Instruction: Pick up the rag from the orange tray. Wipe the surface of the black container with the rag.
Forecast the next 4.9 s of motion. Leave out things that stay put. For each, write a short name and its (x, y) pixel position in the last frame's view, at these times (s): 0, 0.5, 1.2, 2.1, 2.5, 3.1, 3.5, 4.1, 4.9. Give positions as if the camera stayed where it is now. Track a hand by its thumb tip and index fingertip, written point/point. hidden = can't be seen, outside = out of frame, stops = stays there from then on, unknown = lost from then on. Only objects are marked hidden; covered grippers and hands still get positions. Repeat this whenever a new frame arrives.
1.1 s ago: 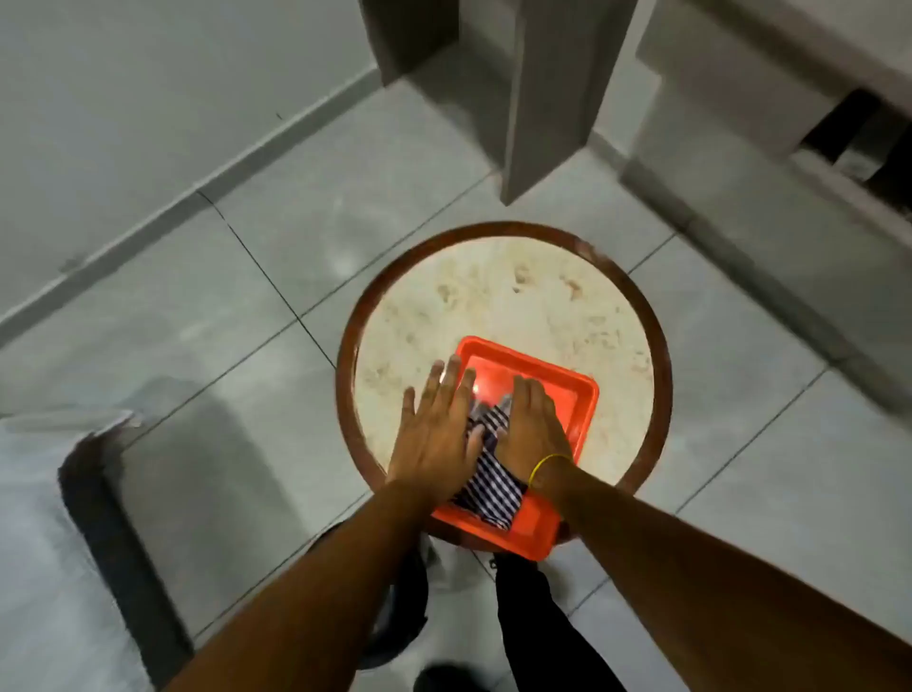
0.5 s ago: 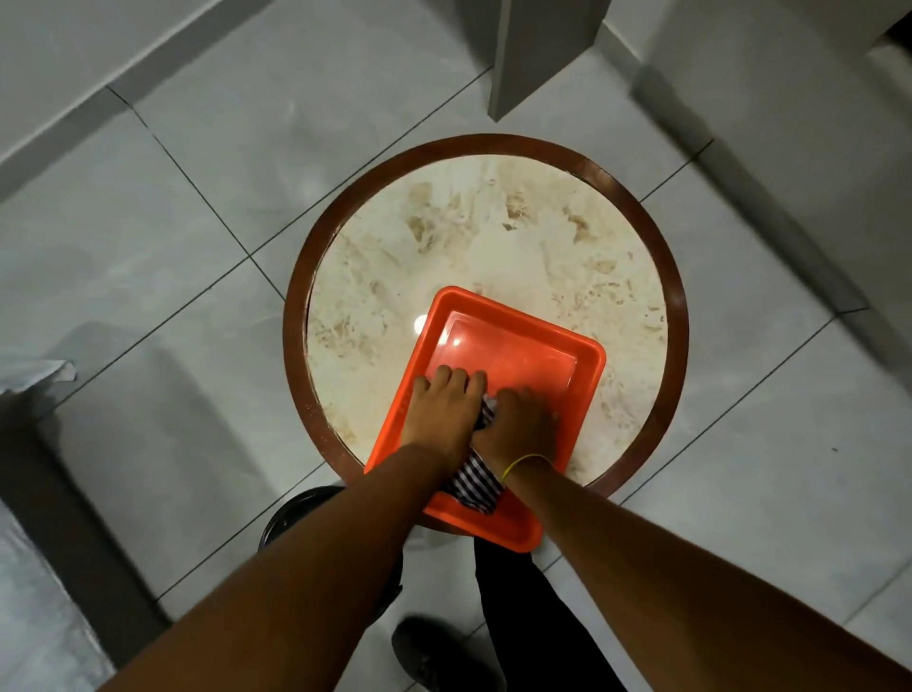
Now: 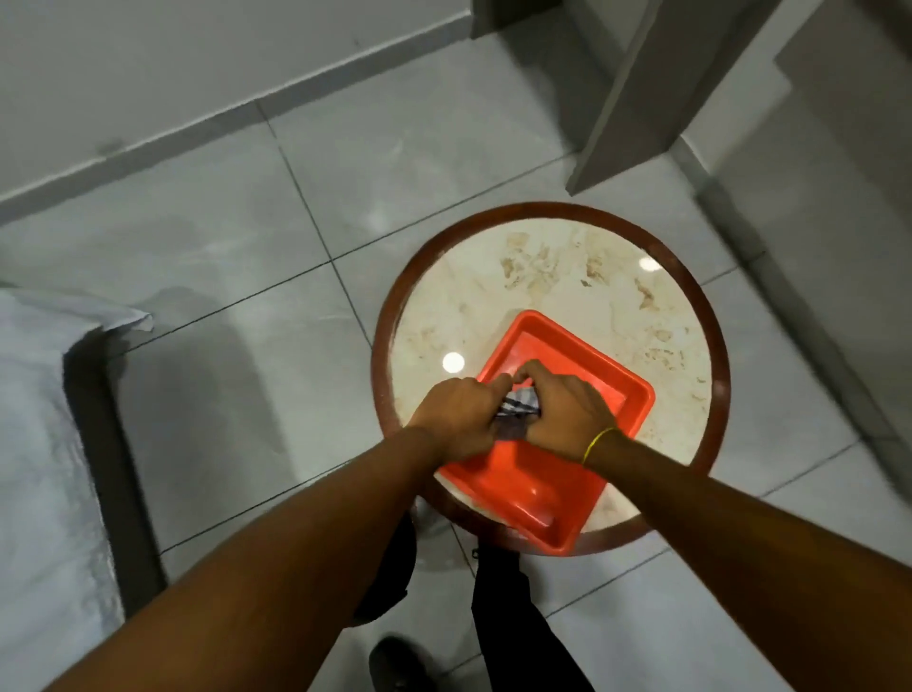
striped navy and white rag: (516, 410) (234, 443) (296, 555) (301, 556) (343, 535) (363, 576) (360, 586) (355, 604) (330, 561)
left hand: (506, 422)/(502, 386) (241, 463)/(230, 440) (278, 595)/(256, 593) (273, 604)/(300, 607) (272, 610)/(303, 610) (272, 599)/(297, 605) (276, 582)/(298, 592) (283, 584)/(299, 599) (287, 587)/(302, 602)
right hand: (519, 426)/(519, 390) (282, 434)/(269, 421) (317, 569)/(303, 533) (300, 582)/(282, 555) (330, 522)/(354, 491) (358, 572)/(413, 547) (402, 581)/(366, 613) (366, 622)/(330, 624) (337, 561)/(355, 518)

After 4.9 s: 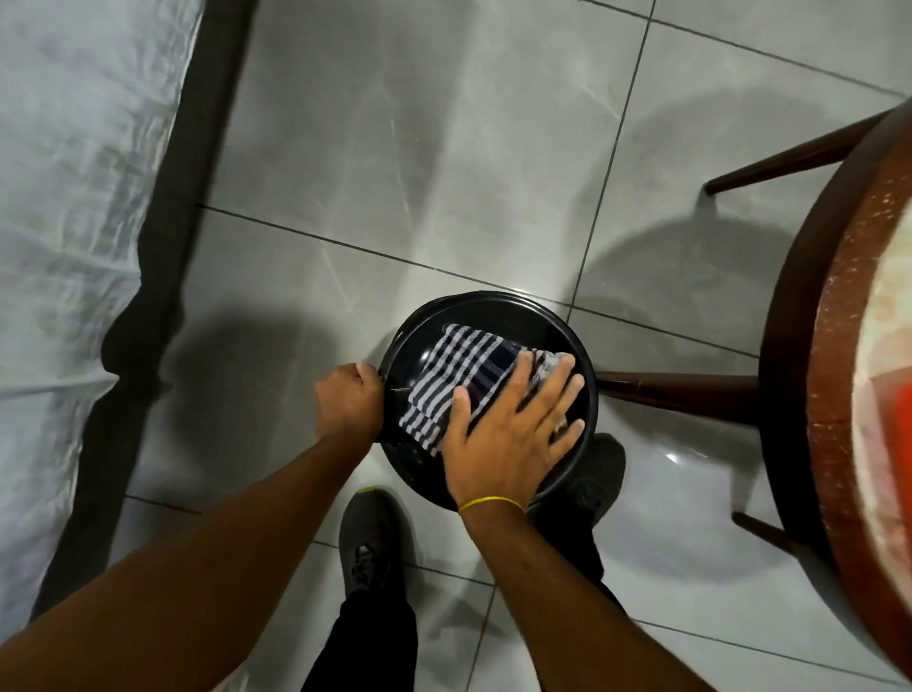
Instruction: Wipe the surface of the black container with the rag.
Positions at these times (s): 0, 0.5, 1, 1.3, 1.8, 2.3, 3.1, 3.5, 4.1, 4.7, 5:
striped navy and white rag: (477, 385) (478, 401) (525, 395) (515, 396) (511, 357) (430, 368) (513, 421) (489, 432) (472, 430) (496, 361) (496, 369)
left hand: (361, 364)/(370, 397) (358, 362)/(362, 395) (355, 363)/(361, 395) (365, 352)/(369, 388) (356, 360)/(368, 393) (366, 369)/(374, 389) (349, 377)/(364, 405) (356, 359)/(361, 393) (356, 360)/(359, 396) (358, 362)/(368, 395) (460, 353)/(449, 314)
right hand: (467, 390)/(529, 355) (459, 420)/(444, 375) (527, 375)/(566, 370) (508, 391)/(565, 356) (485, 329)/(533, 300) (392, 397)/(373, 350) (529, 374)/(571, 425) (512, 439)/(526, 369) (512, 483)/(462, 482) (438, 373)/(473, 319) (496, 388)/(576, 322)

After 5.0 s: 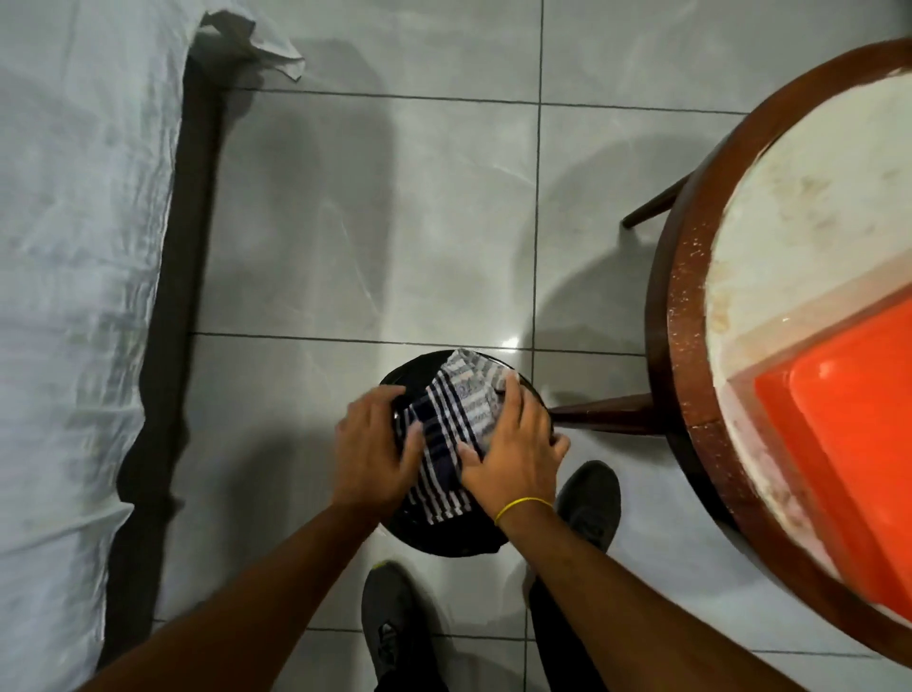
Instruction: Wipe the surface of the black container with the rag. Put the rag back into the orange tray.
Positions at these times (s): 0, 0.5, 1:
striped navy and white rag: (453, 432) (480, 423) outside
left hand: (418, 427)/(404, 396) (501, 418)/(488, 379) outside
right hand: (458, 449)/(513, 376) (494, 429)/(506, 415) outside

